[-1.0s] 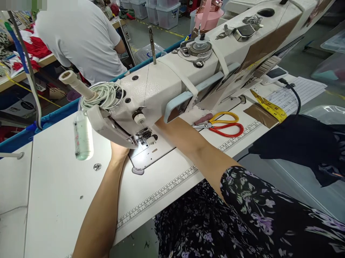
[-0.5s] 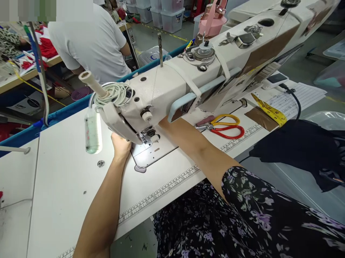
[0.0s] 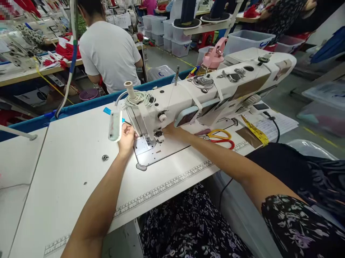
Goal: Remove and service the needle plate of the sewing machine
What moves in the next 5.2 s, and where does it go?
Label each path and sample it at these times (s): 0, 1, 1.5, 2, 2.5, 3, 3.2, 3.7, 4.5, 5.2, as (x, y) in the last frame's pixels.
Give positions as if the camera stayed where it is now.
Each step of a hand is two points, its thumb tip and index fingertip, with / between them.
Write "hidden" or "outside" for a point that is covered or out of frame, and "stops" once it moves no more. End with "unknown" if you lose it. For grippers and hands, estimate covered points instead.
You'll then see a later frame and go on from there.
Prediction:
right hand: (156, 129)/(158, 128) (151, 140)/(152, 137) (153, 139)/(153, 138) (154, 138)/(154, 139) stops

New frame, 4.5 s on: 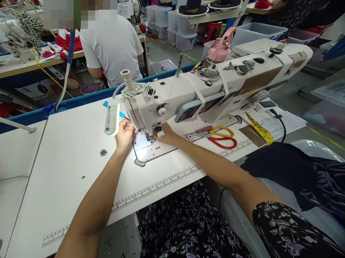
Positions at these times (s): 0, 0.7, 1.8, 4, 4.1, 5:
blue-handled screwdriver: (121, 114) (121, 114) (121, 114) hidden (103, 121) outside
right hand: (155, 134)/(156, 135) (154, 134)/(155, 136) (152, 133)/(154, 135) (156, 130)/(158, 131) (161, 130)/(162, 131) (100, 173)/(96, 169)

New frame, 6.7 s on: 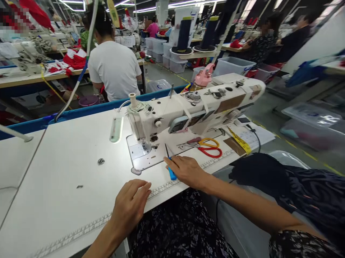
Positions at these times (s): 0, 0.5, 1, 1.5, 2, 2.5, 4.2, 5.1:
blue-handled screwdriver: (170, 168) (175, 148) stops
half-round metal needle plate: (146, 148) (146, 148) (146, 148) (146, 148) (146, 150) (150, 160) (124, 177) (120, 178)
awl with purple-brown handle: (194, 140) (193, 141) (168, 158) (161, 147) (164, 146) (167, 157) (207, 99) (101, 251)
left hand: (146, 189)/(152, 183) (149, 187)/(155, 181) (147, 166)/(147, 162) (145, 162)/(144, 155) (143, 160)/(143, 153) (150, 166)/(151, 157) (121, 187)/(124, 174) (39, 236)/(45, 219)
right hand: (171, 163)/(164, 157) (198, 141)/(190, 138) (172, 159)/(169, 154) (164, 148)/(162, 148) (163, 144)/(157, 146) (171, 152)/(165, 151) (211, 104)/(204, 101) (108, 240)/(100, 236)

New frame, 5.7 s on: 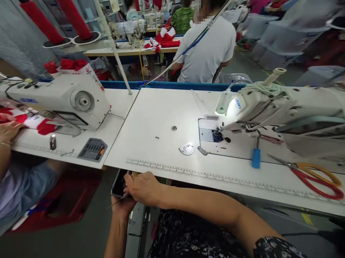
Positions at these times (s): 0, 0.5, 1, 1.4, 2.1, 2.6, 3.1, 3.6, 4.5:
awl with purple-brown handle: (127, 194) (213, 177) (284, 160) (269, 159) (226, 144) (233, 149) (243, 149) (248, 149) (255, 149)
left hand: (123, 185)/(122, 185) (131, 159)/(134, 154) unknown
right hand: (130, 187)/(131, 181) (221, 182)/(207, 175) (276, 158)/(267, 153) (266, 160)/(257, 151) (227, 146)/(224, 144) (234, 148)/(230, 147) (241, 147)/(235, 145) (246, 146)/(242, 144) (249, 147)/(245, 143)

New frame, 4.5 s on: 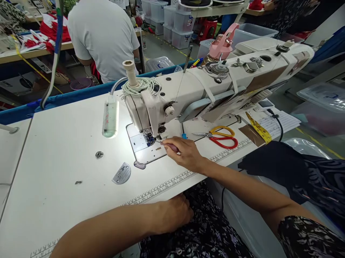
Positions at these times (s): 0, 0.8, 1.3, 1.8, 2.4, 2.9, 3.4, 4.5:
awl with purple-brown handle: (171, 147) (175, 144) (178, 141) (176, 139) (177, 138) (175, 138) (177, 139) (187, 133)
left hand: (179, 212)/(182, 210) (179, 212)/(181, 210) (178, 212)/(181, 211) (178, 213)/(181, 210) (179, 213)/(181, 210) (178, 213)/(181, 210) (179, 213)/(181, 211) (193, 203)/(191, 195)
right hand: (167, 147)/(163, 145) (171, 144)/(167, 141) (171, 141)/(168, 141) (171, 139)/(168, 141) (171, 138)/(168, 139) (168, 138)/(167, 142) (171, 139)/(169, 141) (179, 132)/(175, 133)

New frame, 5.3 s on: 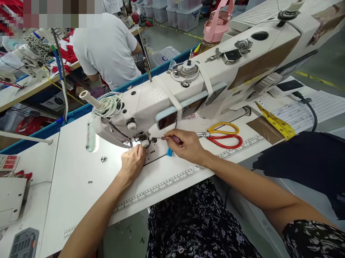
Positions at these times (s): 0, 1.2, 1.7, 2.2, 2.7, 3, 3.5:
awl with purple-brown handle: (175, 139) (168, 145) (158, 147) (157, 147) (153, 148) (152, 153) (157, 147)
right hand: (169, 138)/(165, 138) (160, 146)/(158, 144) (152, 148)/(152, 150) (152, 148)/(153, 149) (148, 149)/(150, 151) (146, 151)/(147, 151) (151, 147)/(155, 150)

